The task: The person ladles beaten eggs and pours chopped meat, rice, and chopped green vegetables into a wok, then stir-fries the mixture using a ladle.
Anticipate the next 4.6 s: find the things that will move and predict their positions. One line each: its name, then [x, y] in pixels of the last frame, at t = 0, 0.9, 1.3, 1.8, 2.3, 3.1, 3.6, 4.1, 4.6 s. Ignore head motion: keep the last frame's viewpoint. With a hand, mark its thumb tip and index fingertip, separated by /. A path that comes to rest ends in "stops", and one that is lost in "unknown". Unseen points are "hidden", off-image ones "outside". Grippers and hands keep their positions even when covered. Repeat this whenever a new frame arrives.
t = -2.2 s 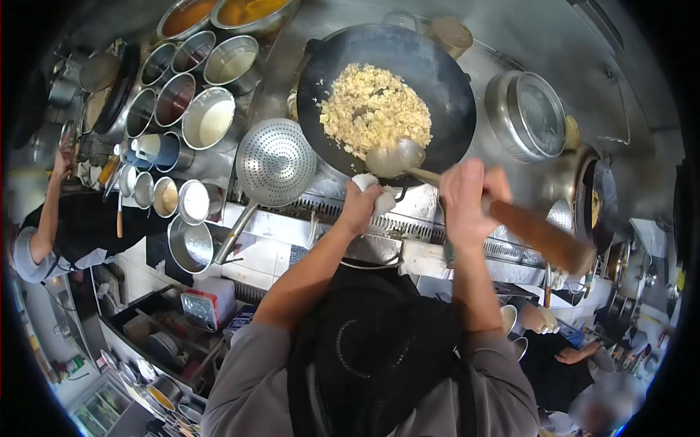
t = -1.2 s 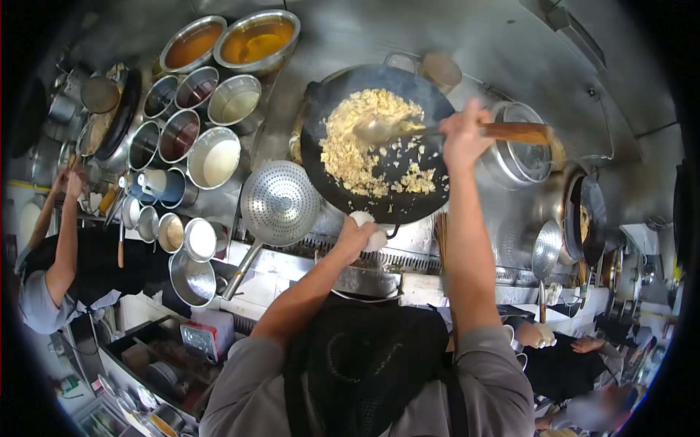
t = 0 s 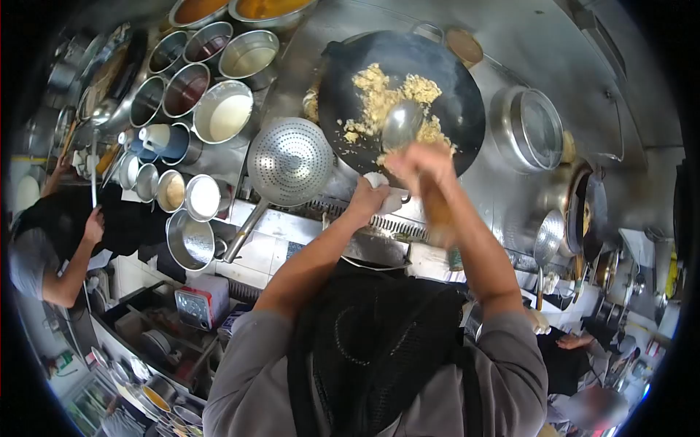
black wok: [401, 109] [399, 109] [404, 110] [405, 124] [402, 177] [408, 117] [402, 112] stops
steel ladle with wooden handle: [417, 164] [469, 110] [469, 104] [477, 133] [534, 223] [493, 190] [474, 122] [486, 90] [407, 99]
white cloth: [384, 191] [381, 193] [379, 192] [383, 203] [383, 285] [390, 199] [387, 197] stops
left hand: [387, 183]/[382, 170] [386, 186]/[383, 177] [385, 185]/[382, 174] [391, 197]/[396, 199] [388, 272]/[386, 252] [395, 190]/[392, 178] [392, 190]/[391, 179] [388, 187]/[387, 178] [389, 185]/[382, 176]
right hand: [393, 155]/[413, 167] [483, 85]/[480, 100] [473, 64]/[475, 90] [485, 85]/[481, 113] [553, 202]/[541, 212] [496, 156]/[493, 182] [488, 92]/[485, 109] [498, 37]/[498, 65] [379, 81]/[396, 95]

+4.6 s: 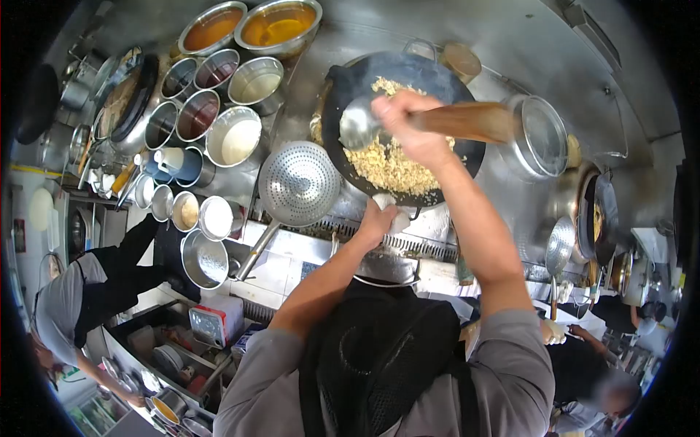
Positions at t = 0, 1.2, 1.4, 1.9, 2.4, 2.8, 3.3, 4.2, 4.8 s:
black wok: [402, 129] [405, 130] [400, 130] [405, 127] [404, 198] [415, 207] [412, 144] [406, 123] [406, 123]
steel ladle with wooden handle: [399, 118] [505, 119] [467, 114] [473, 87] [536, 256] [507, 275] [604, 191] [435, 223] [479, 195]
white cloth: [392, 211] [389, 214] [388, 213] [387, 210] [396, 291] [401, 298] [402, 221] [310, 245] [309, 251]
left hand: [394, 203]/[388, 195] [392, 207]/[392, 197] [393, 206]/[393, 196] [391, 200]/[392, 195] [400, 255]/[404, 253] [404, 285]/[405, 276] [406, 209]/[407, 203] [315, 248]/[299, 228] [318, 321]/[301, 315]
right hand: [370, 103]/[389, 115] [510, 85]/[505, 99] [462, 75]/[466, 99] [460, 38]/[460, 66] [553, 211]/[540, 240] [514, 270]/[503, 274] [672, 167]/[645, 192] [436, 246]/[443, 214] [482, 226]/[483, 203]

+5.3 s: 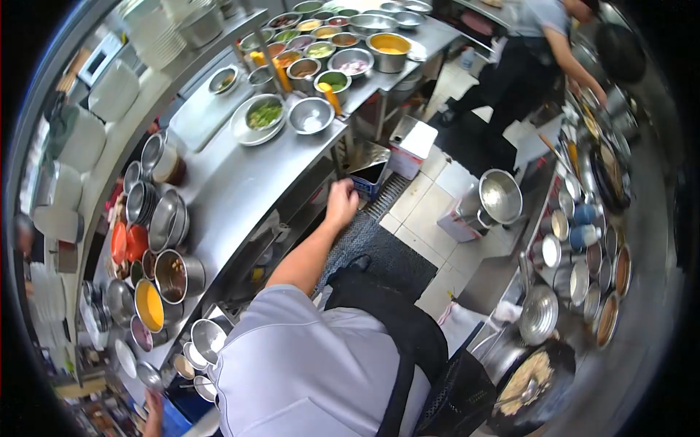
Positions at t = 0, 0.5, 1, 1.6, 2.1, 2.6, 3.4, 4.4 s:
steel ladle with wooden handle: [498, 403] [498, 402] [493, 401] outside outside [496, 412] [490, 426] [522, 398]
white cloth: [506, 312] [506, 312] [506, 312] [506, 312] [506, 312] [506, 312] [506, 312] [514, 358]
small steel bowl: [264, 114] [265, 114] [421, 161] [571, 404] [554, 394] [369, 179] hidden hidden
left hand: [355, 191]/[351, 183] [255, 116]/[253, 121] [397, 157]/[398, 152] [575, 384]/[577, 386] [558, 374]/[564, 373] [356, 191]/[350, 190] [501, 290]/[503, 283] [525, 353]/[517, 355]
right hand: [484, 408]/[502, 408] [481, 401]/[494, 403] [484, 400]/[497, 404] outside outside [477, 410]/[486, 415] outside [515, 401]/[515, 404]

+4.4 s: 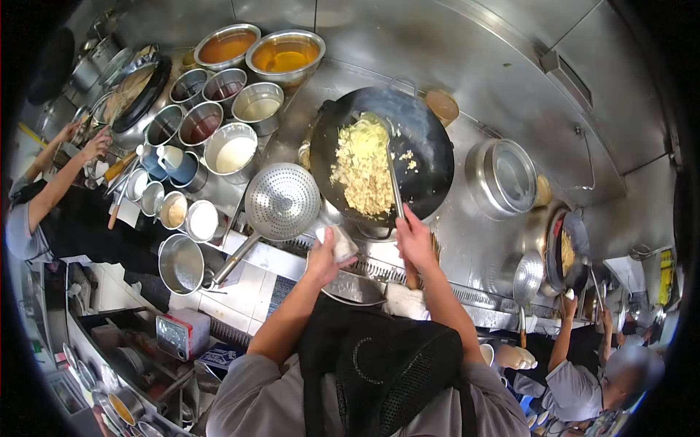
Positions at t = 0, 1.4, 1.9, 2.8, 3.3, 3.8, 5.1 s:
black wok: [382, 157] [384, 218] [385, 198] [379, 233] [380, 237] [387, 203] [383, 158]
steel ladle with wooden handle: [397, 199] [446, 293] [429, 255] [432, 280] [440, 300] [433, 254] [374, 170]
white cloth: [338, 244] [370, 294] [374, 272] [361, 325] [367, 321] [380, 277] [365, 234]
left hand: [329, 228]/[336, 228] [375, 276]/[377, 274] [376, 284]/[373, 273] [369, 309]/[368, 299] [373, 302]/[372, 294] [380, 273]/[379, 265] [370, 229]/[362, 223]
right hand: [401, 219]/[407, 204] [477, 313]/[469, 292] [454, 289]/[449, 266] [455, 301]/[452, 278] [471, 317]/[462, 297] [460, 287]/[455, 263] [353, 168]/[370, 177]

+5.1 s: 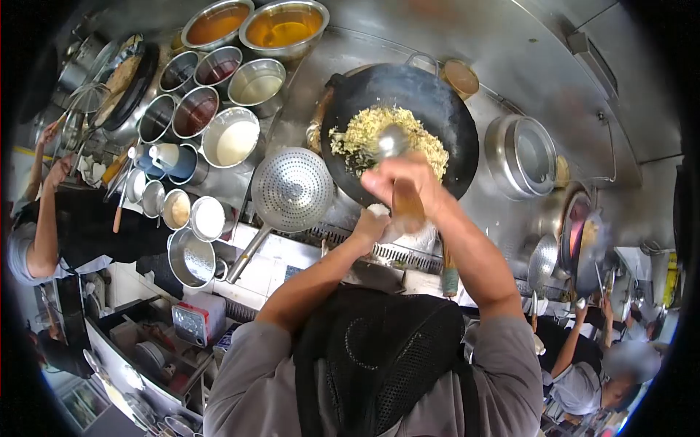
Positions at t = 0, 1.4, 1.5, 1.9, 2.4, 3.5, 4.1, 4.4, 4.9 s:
black wok: [399, 137] [400, 141] [400, 142] [397, 139] [400, 140] [400, 141] [398, 202] [406, 190] [404, 150]
steel ladle with wooden handle: [400, 175] [479, 121] [436, 118] [413, 189] [467, 177] [467, 117] [506, 230] [489, 233] [444, 198]
white cloth: [383, 221] [382, 224] [383, 223] [384, 223] [381, 224] [381, 223] [374, 283] [389, 279] [383, 227]
left hand: [388, 215]/[379, 208] [387, 216]/[389, 211] [386, 217]/[389, 212] [387, 216]/[388, 217] [387, 219]/[388, 216] [385, 216]/[387, 210] [383, 262]/[384, 252] [394, 265]/[394, 258] [388, 216]/[385, 209]
right hand: [376, 172]/[396, 181] [487, 75]/[485, 102] [448, 85]/[448, 108] [390, 199]/[405, 208] [495, 152]/[490, 177] [481, 82]/[477, 104] [517, 180]/[515, 210] [499, 208]/[491, 226] [440, 157]/[445, 178]

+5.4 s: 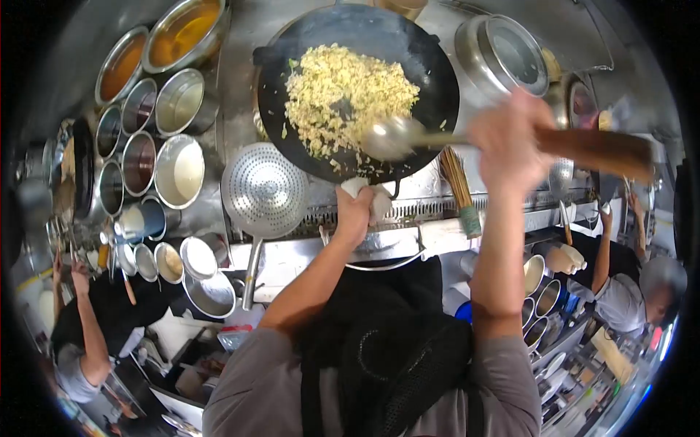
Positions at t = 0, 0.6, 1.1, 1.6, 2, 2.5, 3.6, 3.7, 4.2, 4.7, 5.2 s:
black wok: [359, 95] [354, 90] [355, 91] [358, 92] [359, 91] [358, 92] [386, 161] [399, 203] [386, 137] [362, 96] [357, 94]
steel ladle with wooden handle: [481, 140] [427, 65] [342, 78] [431, 118] [473, 100] [476, 44] [507, 196] [530, 248] [620, 184] [477, 155] [457, 88]
white cloth: [370, 198] [370, 197] [368, 193] [366, 195] [366, 194] [366, 192] [406, 266] [416, 300] [390, 222] [376, 192] [376, 195]
left hand: [367, 187]/[368, 178] [369, 186]/[359, 176] [370, 182]/[359, 175] [367, 185]/[364, 172] [367, 186]/[367, 175] [370, 182]/[367, 172] [405, 252]/[405, 244] [414, 278]/[413, 267] [392, 214]/[391, 206] [377, 181]/[371, 171] [378, 187]/[374, 177]
right hand: [501, 90]/[498, 126] [458, 1]/[463, 34] [281, 105]/[315, 109] [429, 88]/[439, 117] [489, 53]/[489, 80] outside/[472, 20] [500, 180]/[503, 199] [524, 228]/[523, 239] [666, 134]/[640, 167] [448, 114]/[452, 143] [478, 42]/[481, 73]

